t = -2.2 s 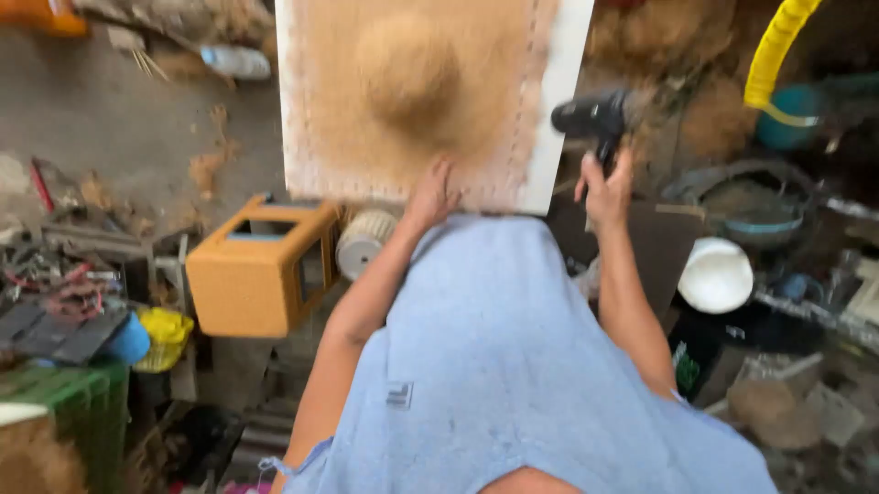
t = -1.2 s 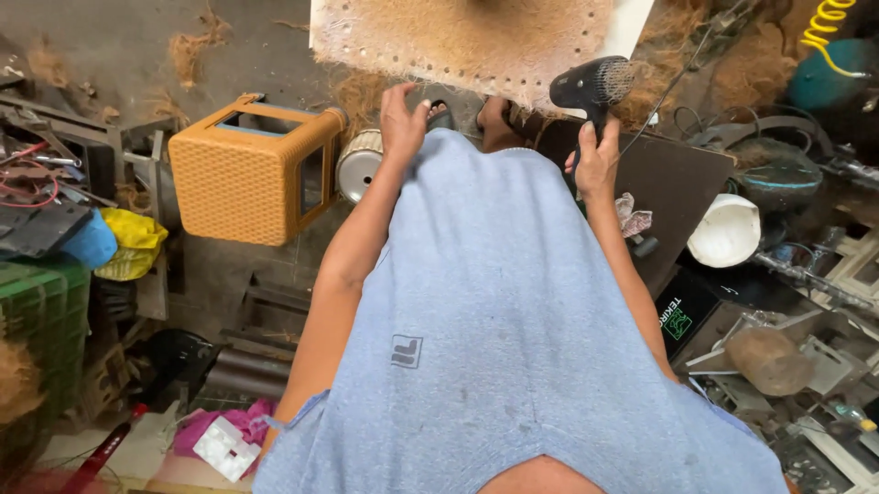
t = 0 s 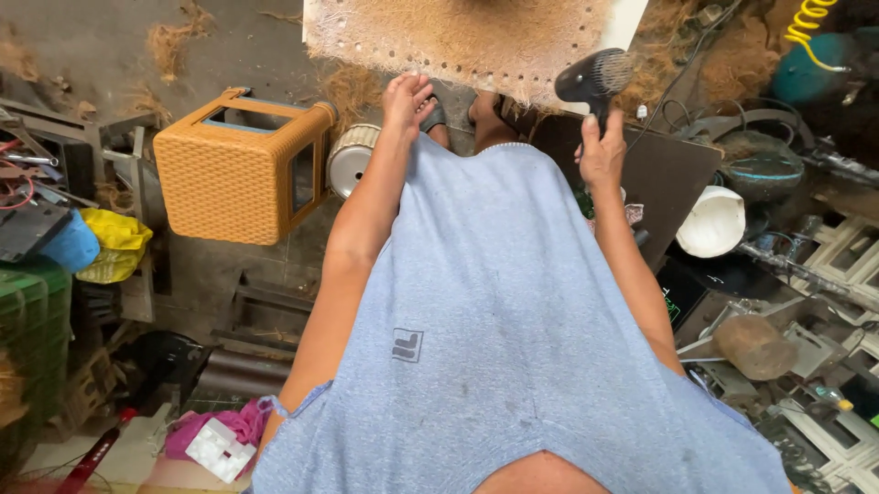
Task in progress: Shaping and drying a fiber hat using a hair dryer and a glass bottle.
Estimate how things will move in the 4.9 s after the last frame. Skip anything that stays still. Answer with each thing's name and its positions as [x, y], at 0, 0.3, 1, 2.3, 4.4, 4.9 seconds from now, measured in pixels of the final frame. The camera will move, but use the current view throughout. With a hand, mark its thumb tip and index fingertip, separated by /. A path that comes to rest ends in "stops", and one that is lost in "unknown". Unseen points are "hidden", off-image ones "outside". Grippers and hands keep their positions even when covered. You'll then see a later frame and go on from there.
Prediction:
black hair dryer: [596, 84] [608, 83] [476, 27] [507, 35] [433, 39] [434, 37]
left hand: [416, 75]/[414, 73] [410, 73]/[407, 72] [404, 61]/[399, 61] [449, 93]/[450, 93] [480, 59]/[469, 64] [478, 70]/[475, 74]
right hand: [590, 114]/[596, 110] [601, 112]/[604, 116] [487, 68]/[491, 51] [513, 73]/[521, 60] unknown

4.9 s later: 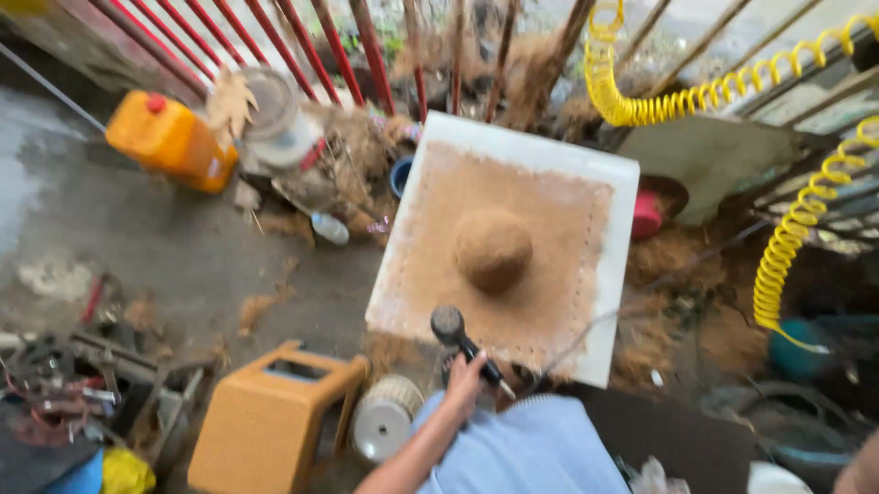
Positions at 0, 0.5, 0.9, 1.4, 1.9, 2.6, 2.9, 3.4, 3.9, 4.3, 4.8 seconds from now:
black hair dryer: [452, 331] [452, 319] [449, 321] [438, 328] [427, 313] [424, 307] [416, 306] [407, 304] [403, 314] [472, 346] [608, 373]
left hand: [486, 355]/[484, 357] [482, 342]/[477, 345] [484, 344]/[476, 345] [473, 350]/[462, 345] [421, 349]/[426, 341] [381, 329]/[365, 331] [382, 322]/[379, 319] [378, 323]/[374, 322] [346, 322]/[371, 322] [361, 322]/[378, 324] [416, 339]/[420, 343]

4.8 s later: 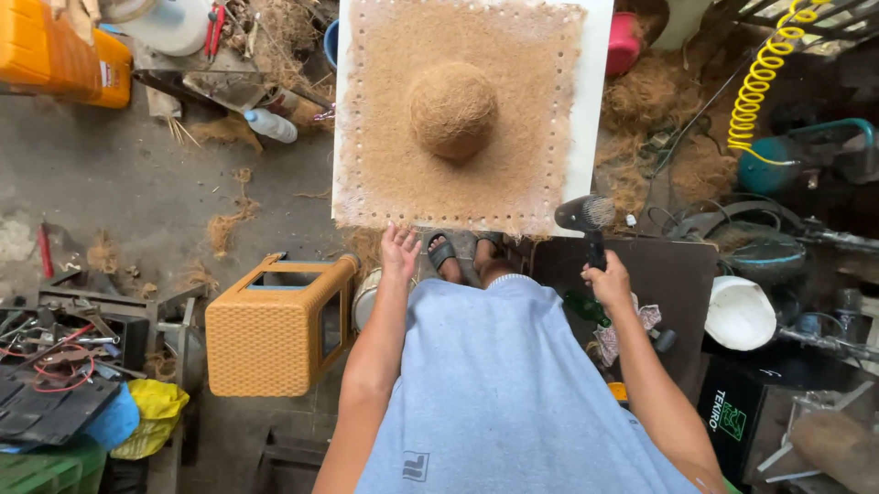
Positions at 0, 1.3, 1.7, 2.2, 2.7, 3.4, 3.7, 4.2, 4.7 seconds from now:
black hair dryer: [588, 218] [543, 221] [599, 203] [508, 217] [582, 223] [482, 216] [424, 211] [362, 188] [365, 188]
left hand: [391, 222]/[397, 225] [457, 218]/[449, 222] [456, 212]/[452, 219] [417, 215]/[428, 225] [424, 226]/[432, 228] [359, 228]/[357, 230] [332, 229]/[344, 229] [319, 224]/[337, 225] [328, 215]/[343, 216]
right hand: [582, 273]/[587, 258] [568, 270]/[561, 249] [606, 256]/[607, 243] [534, 265]/[532, 246] [588, 275]/[591, 260] [508, 260]/[509, 242] [459, 249]/[460, 235] [396, 236]/[399, 225] [399, 233]/[399, 222]

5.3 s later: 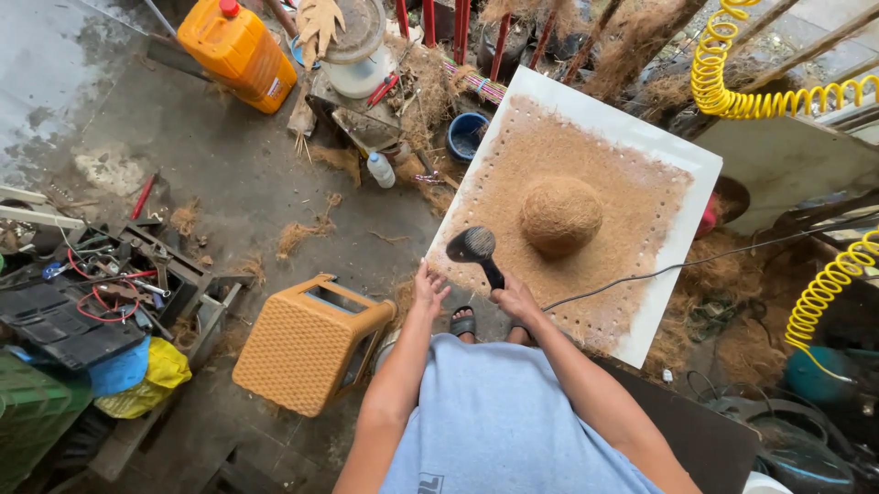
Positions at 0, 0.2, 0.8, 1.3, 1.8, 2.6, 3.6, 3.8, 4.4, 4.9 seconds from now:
black hair dryer: [475, 250] [479, 245] [473, 250] [483, 235] [470, 255] [455, 261] [626, 345] [585, 328] [477, 249] [472, 235]
left hand: [424, 255]/[432, 265] [424, 255]/[431, 266] [424, 256]/[429, 267] [421, 258]/[426, 267] [416, 259]/[424, 266] [419, 259]/[422, 267] [438, 271]/[434, 276] [438, 270]/[433, 275] [423, 256]/[432, 265] [416, 248]/[435, 255]
right hand: [488, 299]/[490, 283] [493, 294]/[497, 279] [495, 280]/[493, 270] [501, 266]/[500, 259] [492, 282]/[491, 274] [478, 288]/[476, 277] [634, 383]/[635, 374] [596, 363]/[597, 353] [495, 280]/[494, 270] [490, 268]/[489, 258]

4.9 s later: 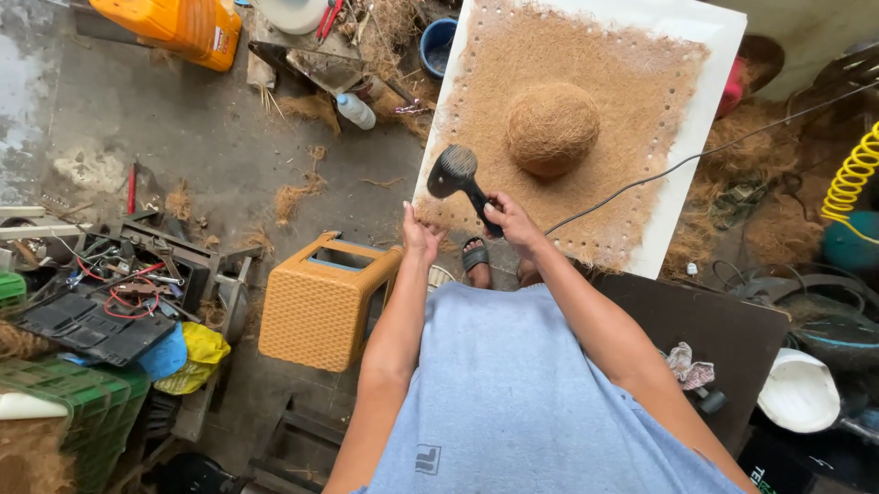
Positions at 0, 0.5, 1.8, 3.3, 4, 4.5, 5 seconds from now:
black hair dryer: [456, 176] [456, 178] [654, 272] [651, 260] [673, 258] [686, 242] [627, 237]
brown fiber hat with square brim: [552, 130] [552, 130] [552, 130] [570, 125] [567, 123] [573, 120] [591, 109]
left hand: [402, 199]/[426, 201] [402, 200]/[426, 201] [463, 234]/[463, 241] [605, 135]/[581, 79] [606, 136]/[577, 79] [609, 134]/[583, 74] [597, 138]/[603, 72]
right hand: [482, 208]/[480, 197] [483, 210]/[481, 198] [655, 313]/[658, 304] [671, 297]/[665, 284] [680, 296]/[673, 286] [693, 284]/[687, 274] [647, 277]/[641, 264]

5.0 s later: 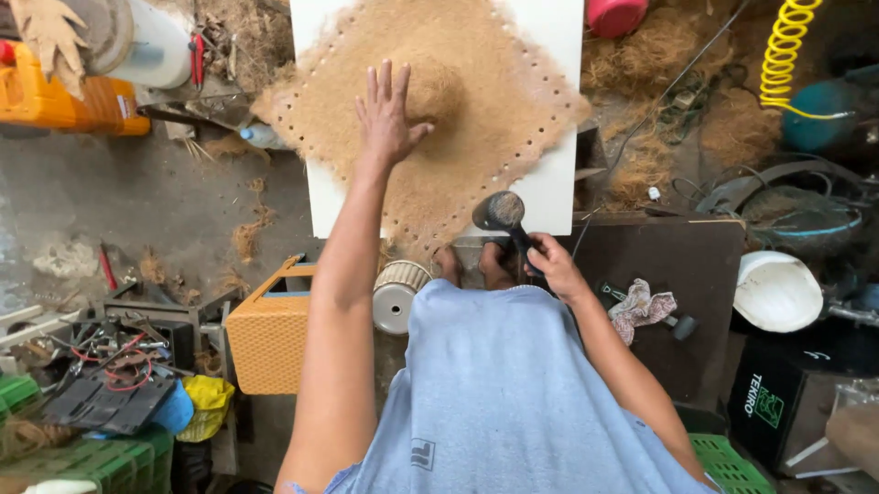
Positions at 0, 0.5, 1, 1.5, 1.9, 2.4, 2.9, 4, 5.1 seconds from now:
black hair dryer: [503, 215] [589, 125] [597, 116] [547, 158] [496, 193] [429, 235] [464, 205] [603, 105] [601, 118]
left hand: [431, 131]/[405, 67] [399, 244]/[374, 239] [412, 254]/[399, 251] [410, 254]/[405, 251] [410, 253]/[406, 249] [396, 252]/[403, 252] [380, 251]/[401, 251] [407, 251]/[402, 249] [448, 122]/[383, 84]
right hand: [529, 250]/[525, 237] [598, 167]/[598, 163] [608, 157]/[606, 154] [565, 193]/[563, 188] [521, 222]/[519, 216] [464, 256]/[459, 243] [492, 235]/[488, 225] [614, 145]/[615, 142] [618, 158]/[618, 151]

